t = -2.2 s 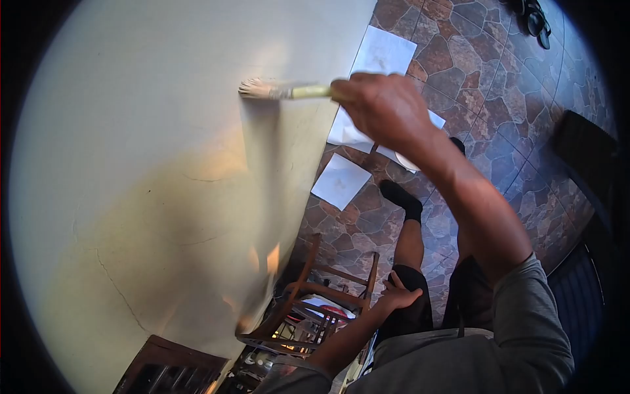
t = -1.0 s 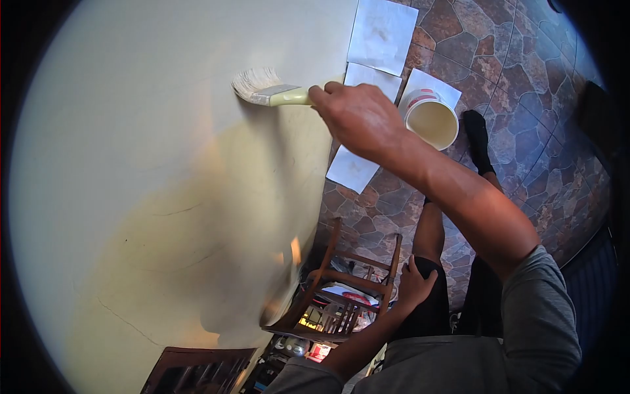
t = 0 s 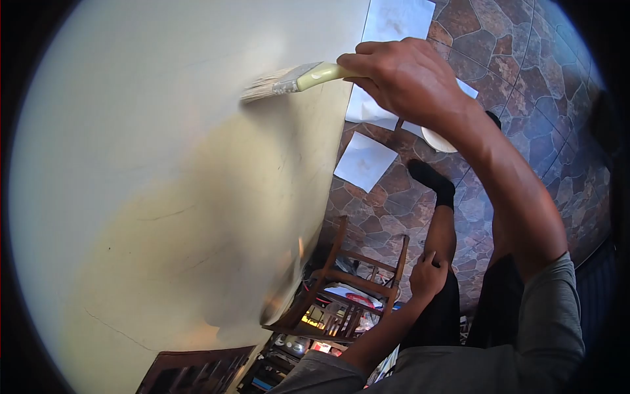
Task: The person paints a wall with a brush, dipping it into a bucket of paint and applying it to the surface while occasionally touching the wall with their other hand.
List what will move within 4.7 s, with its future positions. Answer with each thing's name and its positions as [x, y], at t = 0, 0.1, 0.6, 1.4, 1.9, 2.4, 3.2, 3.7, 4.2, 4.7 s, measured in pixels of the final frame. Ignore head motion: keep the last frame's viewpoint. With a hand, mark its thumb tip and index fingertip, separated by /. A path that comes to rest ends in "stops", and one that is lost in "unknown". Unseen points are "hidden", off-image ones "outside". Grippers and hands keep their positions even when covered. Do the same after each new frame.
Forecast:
paintbrush with pale green handle: [300, 78] [279, 40] [279, 22] [262, 70] [296, 6] [313, 64] [256, 66] [250, 118] [259, 96] [303, 61]
right hand: [359, 73]/[354, 70] [343, 42]/[340, 33] [344, 40]/[339, 29] [328, 88]/[328, 85] [354, 27]/[350, 17] [337, 67]/[356, 69] [291, 79]/[326, 83] [327, 144]/[303, 111] [323, 98]/[329, 89] [334, 86]/[339, 81]

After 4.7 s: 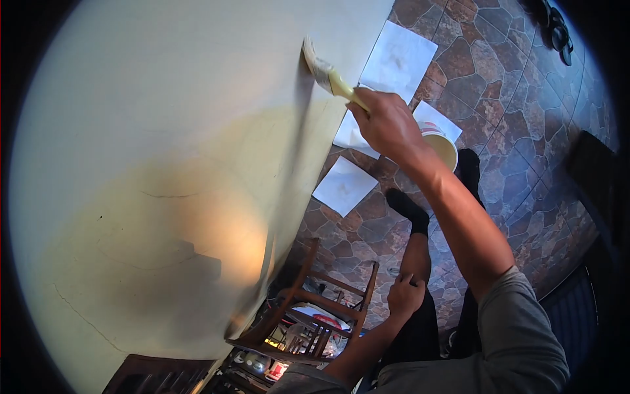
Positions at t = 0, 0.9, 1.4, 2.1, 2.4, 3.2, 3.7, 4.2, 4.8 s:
paintbrush with pale green handle: [329, 77] [340, 75] [367, 23] [337, 45] [373, 68] [376, 59] [349, 48] [346, 38] [353, 41]
right hand: [353, 105]/[356, 102] [373, 84]/[376, 76] [385, 46]/[390, 48] [368, 72]/[371, 70] [383, 81]/[394, 93] [382, 65]/[397, 81] [368, 58]/[386, 71] [367, 47]/[375, 64] [368, 51]/[380, 70]

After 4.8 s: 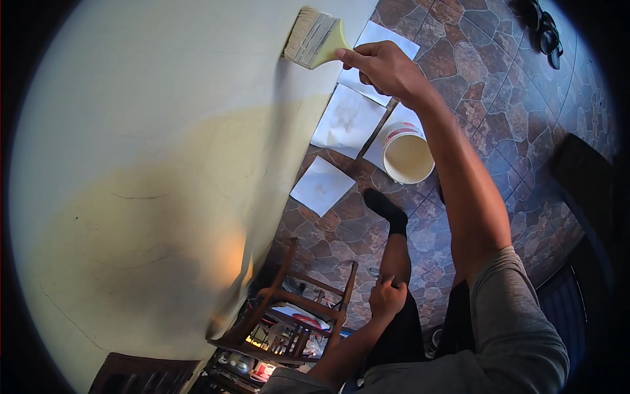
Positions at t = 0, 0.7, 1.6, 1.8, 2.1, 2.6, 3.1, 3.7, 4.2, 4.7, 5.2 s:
paintbrush with pale green handle: [323, 41] [320, 45] [324, 46] [353, 19] [302, 91] [339, 30] [344, 140] [418, 164] [425, 153] [417, 136] [408, 148]
white paint bucket: [408, 155] [408, 155] [408, 155] [408, 155] [408, 155] [408, 155] [408, 155] [408, 155] [408, 155] [403, 159] [394, 169]
white paper sheet: [390, 134] [390, 134] [390, 134] [390, 134] [390, 134] [390, 134] [390, 134] [390, 134] [390, 134] [374, 162] [367, 168]
left hand: [399, 283]/[390, 276] [400, 283]/[390, 277] [395, 283]/[387, 277] [394, 282]/[386, 274] [393, 284]/[385, 276] [385, 282]/[378, 273] [378, 286]/[371, 273] [381, 339]/[382, 337] [375, 207]/[378, 203] [374, 182]/[377, 166] [364, 192]/[364, 176]
right hand: [336, 51]/[351, 70] [336, 56]/[349, 74] [340, 58]/[358, 58] [377, 41]/[385, 47] [332, 112]/[341, 111] [365, 52]/[365, 48] [372, 148]/[376, 145] [425, 177]/[427, 176] [435, 174]/[437, 168] [425, 150]/[425, 147] [415, 163]/[415, 159]

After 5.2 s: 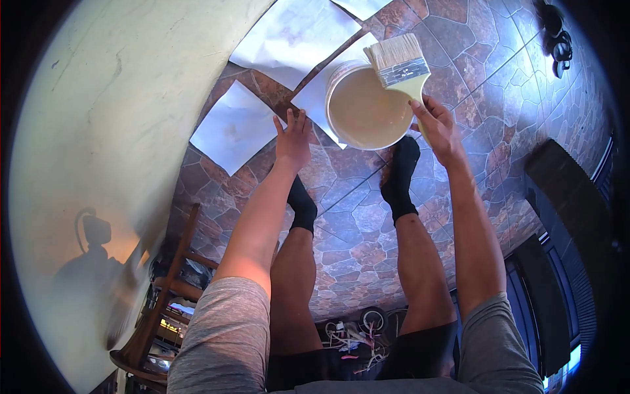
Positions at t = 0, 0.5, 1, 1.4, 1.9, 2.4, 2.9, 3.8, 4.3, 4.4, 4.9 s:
paintbrush with pale green handle: [405, 74] [387, 79] [413, 85] [428, 80] [426, 85] [380, 144] [378, 131] [356, 114] [363, 119] [365, 120] [356, 116]
white paper sheet: [236, 128] [236, 128] [229, 128] [228, 125] [243, 106] stops
white paint bucket: [368, 105] [352, 113] stops
white paper sheet: [325, 91] [343, 77] stops
left hand: [301, 142]/[304, 118] [288, 149]/[289, 130] [268, 138]/[248, 119] [257, 135]/[247, 121] [277, 115]/[267, 98] [272, 223]/[273, 221] [291, 336]/[278, 314] [297, 331]/[295, 321] stops
right hand: [416, 100]/[408, 97] [394, 106]/[389, 102] [418, 111]/[411, 106] [436, 108]/[428, 101] [435, 116]/[424, 108] [392, 178]/[391, 179] [381, 154]/[383, 153] [355, 125]/[356, 128] [367, 132]/[372, 134] [368, 133]/[373, 135] [356, 130]/[362, 132]

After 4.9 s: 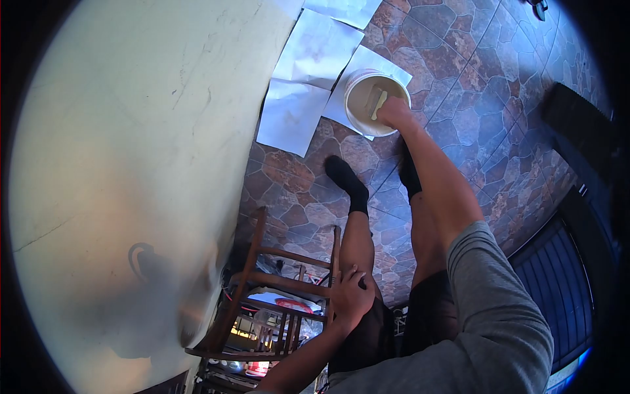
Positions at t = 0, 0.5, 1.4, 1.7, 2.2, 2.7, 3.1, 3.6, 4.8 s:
paintbrush with pale green handle: [379, 104] [379, 104] [394, 121] [390, 120] [387, 117] [385, 118] [397, 120] [322, 62] [249, 1]
left hand: [367, 279]/[362, 273] [364, 281]/[360, 274] [366, 285]/[361, 277] [366, 284]/[361, 276] [358, 278]/[352, 270] [357, 276]/[350, 268] [358, 281]/[351, 279] [360, 280]/[353, 273] unknown
right hand: [381, 115]/[386, 116] [382, 117]/[386, 114] [403, 132]/[408, 137] [400, 135]/[402, 135] [399, 132]/[399, 129] [399, 133]/[398, 129] [413, 140]/[417, 149] [351, 88]/[359, 93] [267, 14]/[296, 31]

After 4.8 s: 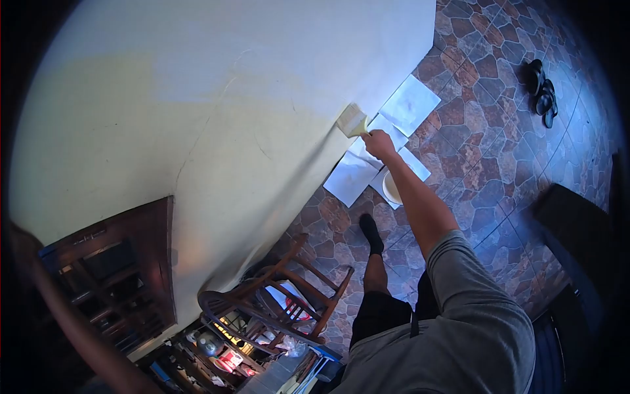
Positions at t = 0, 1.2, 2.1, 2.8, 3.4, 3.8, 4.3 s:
paintbrush with pale green handle: [356, 124] [342, 117] [351, 121] [189, 90] [336, 120] [89, 122] [249, 98]
right hand: [361, 134]/[368, 142] [346, 126]/[356, 134] [358, 132]/[365, 137] [209, 114]/[245, 121] [343, 132]/[354, 140] [104, 146]/[147, 169] [269, 124]/[285, 128]

